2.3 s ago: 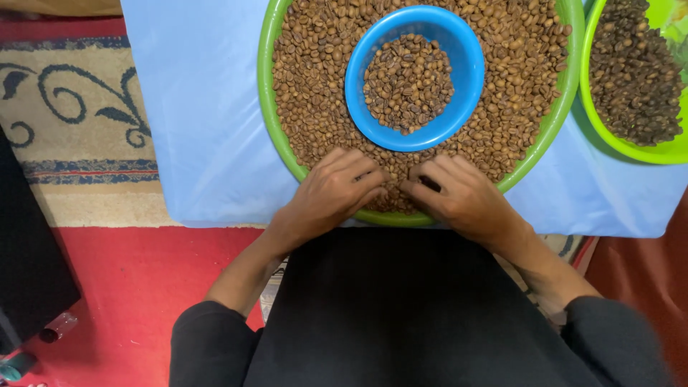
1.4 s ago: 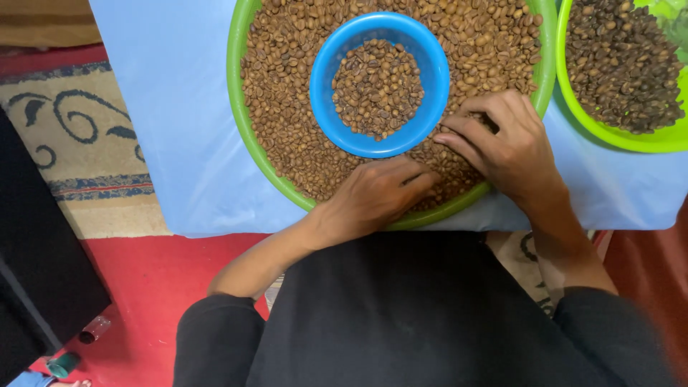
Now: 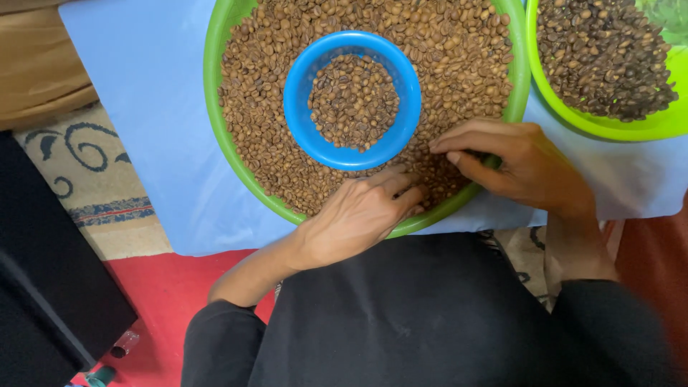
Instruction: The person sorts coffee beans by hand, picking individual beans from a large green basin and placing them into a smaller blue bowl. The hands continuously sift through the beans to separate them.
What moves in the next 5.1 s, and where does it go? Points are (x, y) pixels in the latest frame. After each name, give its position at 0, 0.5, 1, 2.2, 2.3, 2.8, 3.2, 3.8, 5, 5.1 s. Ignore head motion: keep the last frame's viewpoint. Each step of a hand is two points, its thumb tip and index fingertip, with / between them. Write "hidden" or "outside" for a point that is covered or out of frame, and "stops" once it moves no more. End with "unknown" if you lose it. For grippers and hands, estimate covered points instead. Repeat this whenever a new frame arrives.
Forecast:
left hand: (413, 208)/(412, 201) (406, 187)/(408, 180) (408, 167)/(406, 161) (365, 146)/(363, 142) (384, 148)/(382, 142) (437, 149)/(427, 136) (445, 137)/(432, 135) (447, 137)/(443, 130) (453, 158)/(437, 156) (450, 152)/(443, 152)
right hand: (450, 157)/(431, 152) (485, 125)/(473, 126) (456, 116)/(468, 100) (437, 102)/(439, 93) (462, 97)/(464, 90) (463, 111)/(464, 112) (473, 118)/(465, 114) (478, 122)/(464, 113) stops

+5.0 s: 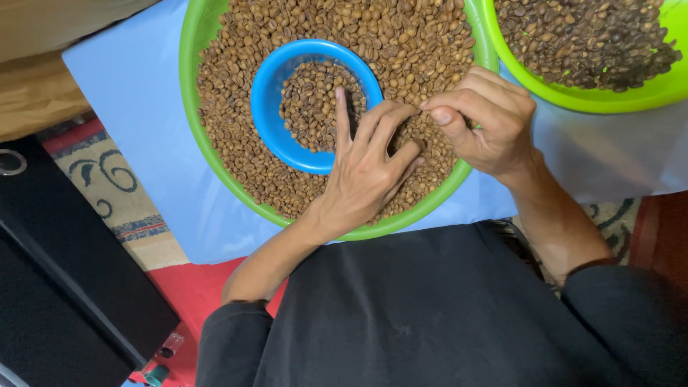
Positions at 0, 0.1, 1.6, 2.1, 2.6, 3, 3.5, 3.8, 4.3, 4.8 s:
left hand: (424, 151)/(406, 151) (417, 145)/(411, 146) (407, 134)/(381, 143) (409, 129)/(394, 118) (388, 125)/(380, 102) (402, 82)/(389, 84) (419, 77)/(405, 79) (428, 77)/(407, 84) (411, 70)/(396, 80) (430, 90)/(411, 90)
right hand: (437, 111)/(428, 106) (436, 113)/(427, 107) (455, 99)/(436, 98) (437, 81)/(430, 79) (421, 85)/(419, 78) (430, 76)/(447, 69) (443, 69)/(465, 68) (447, 67)/(470, 67) stops

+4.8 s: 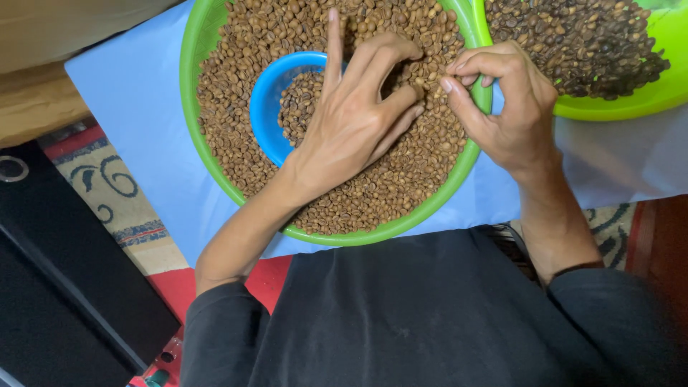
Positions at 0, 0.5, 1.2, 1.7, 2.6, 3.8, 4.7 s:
left hand: (426, 96)/(408, 97) (337, 139)/(337, 133) (310, 147)/(308, 142) (344, 139)/(344, 131) (408, 166)/(404, 150) (361, 147)/(356, 127) (345, 143)/(335, 123)
right hand: (440, 74)/(464, 71) (414, 84)/(425, 87) (359, 140)/(356, 138) (426, 121)/(423, 106) (424, 87)/(422, 75) (412, 80)/(417, 76) (365, 129)/(367, 114)

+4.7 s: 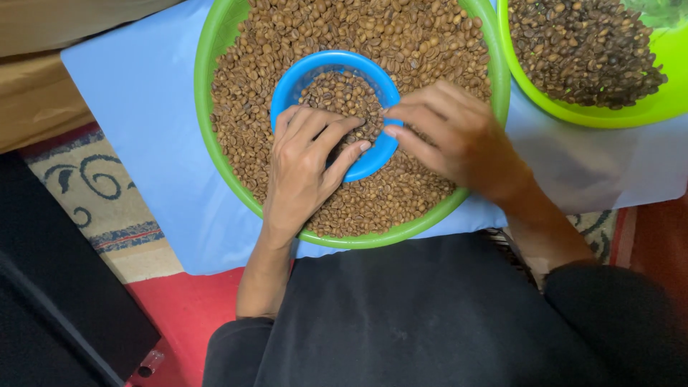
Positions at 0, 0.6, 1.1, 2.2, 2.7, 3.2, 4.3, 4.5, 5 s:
left hand: (369, 143)/(359, 123) (372, 140)/(364, 121) (368, 140)/(361, 123) (336, 126)/(326, 112) (390, 72)/(381, 67) (398, 50)/(396, 51) (334, 127)/(330, 127) (331, 125)/(323, 126) (345, 144)/(324, 143)
right hand: (388, 130)/(391, 116) (437, 96)/(436, 92) (418, 84)/(410, 59) (405, 101)/(406, 94) (404, 103)/(406, 91) (436, 79)/(442, 75) (422, 76)/(429, 75) (376, 125)/(376, 121) (412, 83)/(419, 70)

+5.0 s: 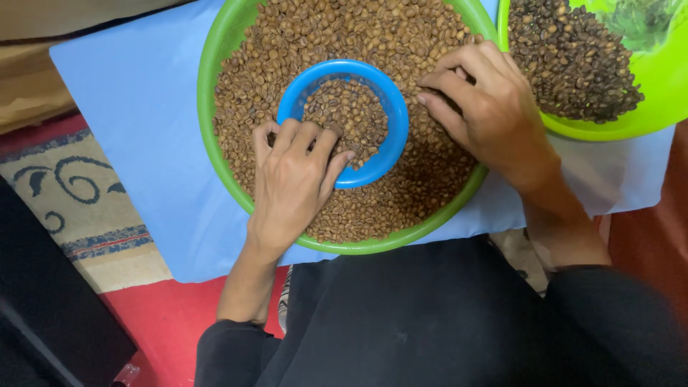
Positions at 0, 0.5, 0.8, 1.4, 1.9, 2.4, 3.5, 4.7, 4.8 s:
left hand: (352, 150)/(330, 149) (348, 158)/(330, 136) (330, 157)/(316, 146) (260, 160)/(251, 160) (233, 119)/(238, 111) (254, 110)/(243, 110) (294, 150)/(282, 125) (213, 133)/(213, 137) (213, 133)/(212, 135)
right hand: (419, 93)/(426, 81) (414, 88)/(428, 74) (382, 124)/(389, 112) (325, 138)/(326, 125) (311, 136)/(312, 124) (317, 132)/(320, 119) (334, 116)/(340, 106) (257, 85)/(263, 79) (262, 109)/(276, 92)

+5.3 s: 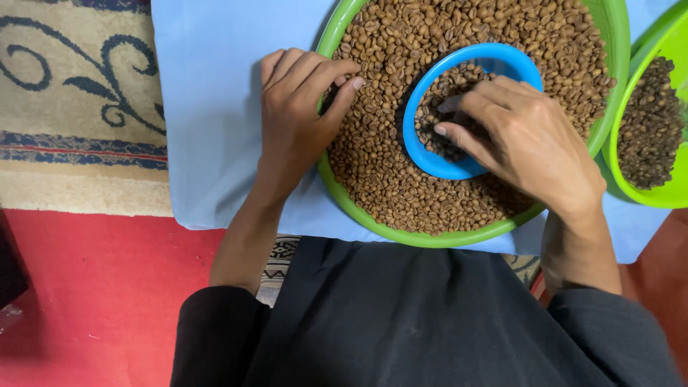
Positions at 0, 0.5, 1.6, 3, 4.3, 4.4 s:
small blue bowl of coffee beans: (473, 112) (473, 112) (473, 112) (461, 125) (470, 120) (466, 121)
left hand: (355, 73)/(357, 73) (377, 105)/(374, 80) (412, 121)/(411, 72) (414, 128)/(418, 83) (418, 116)/(423, 82) (415, 118)/(424, 81)
right hand: (441, 131)/(452, 114) (441, 135)/(451, 120) (488, 113)/(519, 72) (516, 96)/(520, 69) (523, 88)/(530, 65) (520, 89)/(525, 69)

